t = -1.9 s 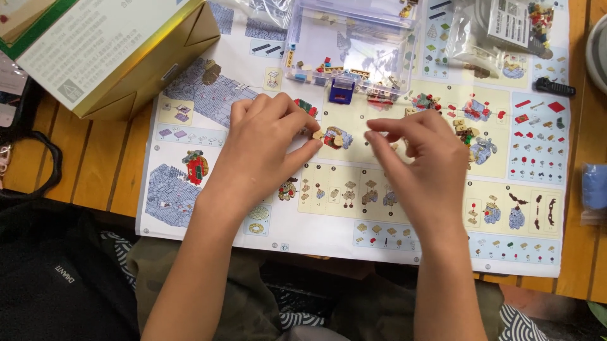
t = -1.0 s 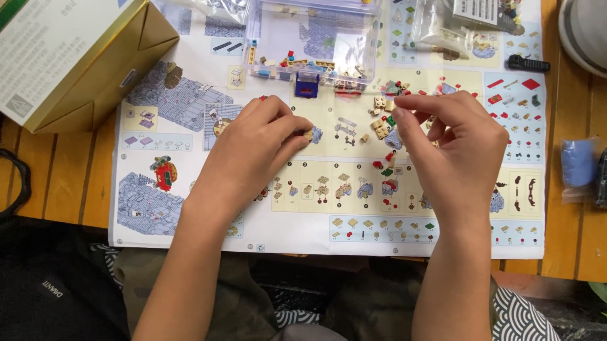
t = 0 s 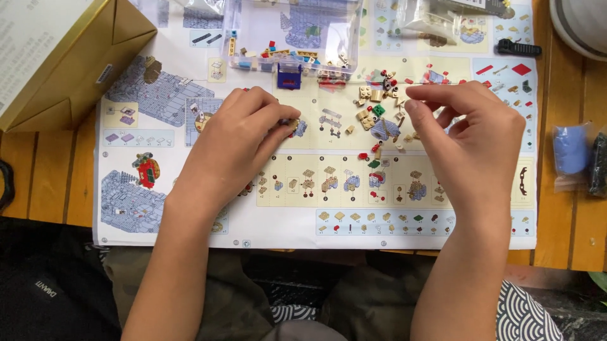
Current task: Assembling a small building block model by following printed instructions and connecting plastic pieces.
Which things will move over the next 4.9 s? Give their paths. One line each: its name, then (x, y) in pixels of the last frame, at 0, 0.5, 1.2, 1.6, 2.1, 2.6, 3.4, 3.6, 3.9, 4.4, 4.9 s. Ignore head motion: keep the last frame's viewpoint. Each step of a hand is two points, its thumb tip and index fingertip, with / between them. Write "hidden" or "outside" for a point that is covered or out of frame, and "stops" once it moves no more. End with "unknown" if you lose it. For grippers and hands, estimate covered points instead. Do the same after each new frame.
small rounded tan block piece: (295, 123) (304, 127) (287, 119) (290, 120) (285, 117) (277, 109) hidden hidden hidden hidden hidden
left hand: (289, 127)/(294, 117) (300, 133)/(300, 123) (287, 120)/(284, 113) (283, 127)/(281, 119) (284, 123)/(282, 116) (277, 118)/(279, 105) (325, 136)/(331, 101) (320, 138)/(333, 122) (305, 123)/(311, 114) (293, 115)/(309, 94) (287, 115)/(303, 97)
right hand: (413, 102)/(407, 94) (339, 122)/(328, 105) (361, 117)/(341, 100) (381, 106)/(387, 102) (488, 100)/(471, 114) (478, 112)/(456, 93) (372, 123)/(363, 114) (321, 141)/(311, 134) (430, 109)/(422, 95) (451, 105)/(444, 93) (414, 99)/(415, 97)

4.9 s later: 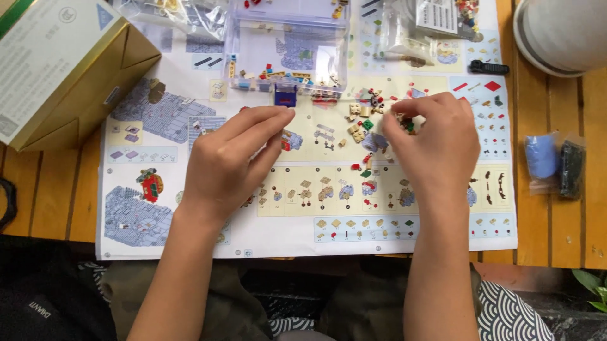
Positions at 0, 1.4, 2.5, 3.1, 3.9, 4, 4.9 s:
tan studded plate assembly: hidden (295, 129) (306, 135) (309, 139) (295, 129) (298, 131) (302, 135)
left hand: (275, 131)/(289, 115) (297, 137)/(301, 114) (299, 140)/(301, 110) (302, 146)/(297, 108) (289, 136)/(285, 104) (289, 135)/(286, 105) (298, 139)/(290, 111)
right hand: (391, 114)/(392, 113) (313, 148)/(315, 133) (313, 145)/(318, 134) (320, 145)/(322, 135) (328, 133)/(326, 128) (323, 136)/(321, 127) (311, 138)/(307, 126)

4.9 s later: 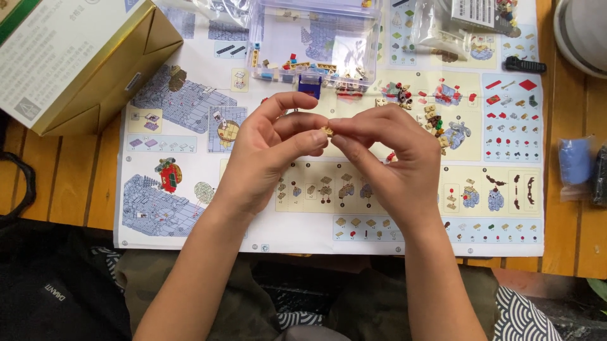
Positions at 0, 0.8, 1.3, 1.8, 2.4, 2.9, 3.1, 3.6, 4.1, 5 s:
tan studded plate assembly: (326, 132) (337, 140) (334, 154) (334, 152) (334, 153) (318, 130) (313, 122) (304, 116) (301, 110) (285, 101)
left hand: (322, 136)/(313, 105) (334, 147)/(323, 123) (335, 158)/(328, 131) (333, 154)/(325, 133) (337, 154)/(329, 134) (323, 140)/(296, 113) (320, 133)/(291, 107) (309, 125)/(279, 106) (307, 119)/(278, 102) (285, 110)/(274, 89)
right hand: (336, 135)/(333, 122) (342, 141)/(336, 165) (335, 153)/(338, 173) (337, 149)/(338, 171) (340, 151)/(336, 169) (476, 135)/(471, 130) (465, 144)/(458, 138) (454, 138)/(447, 135) (444, 141)/(438, 139) (412, 127)/(408, 130)

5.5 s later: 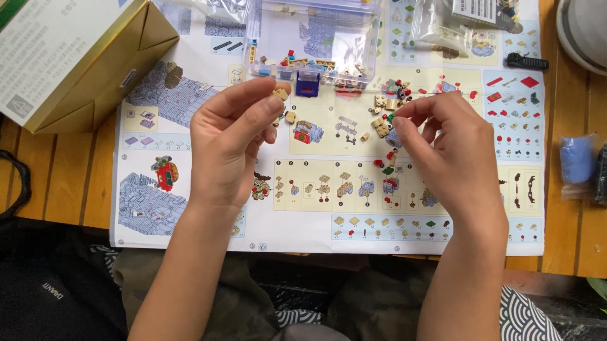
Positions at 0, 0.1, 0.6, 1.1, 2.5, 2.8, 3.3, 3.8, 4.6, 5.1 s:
tan studded plate assembly: (280, 95) (280, 94) (283, 95) (275, 90) (326, 114) (328, 113) (331, 115) (325, 120) (332, 143) (331, 138)
left hand: (278, 105)/(273, 85) (279, 105)/(274, 85) (280, 105)/(277, 86) (267, 100)/(264, 78) (321, 126)/(322, 104) (321, 126)/(322, 103) (326, 127)/(323, 108) (322, 136)/(326, 116) (320, 152)/(324, 134) (321, 143)/(325, 125)
right hand: (403, 123)/(397, 122) (402, 123)/(397, 122) (403, 123)/(399, 122) (357, 128)/(357, 124) (328, 122)/(328, 139) (327, 120)/(323, 138) (329, 126)/(329, 135) (332, 130)/(326, 139) (335, 154)/(348, 148) (331, 151)/(342, 121)

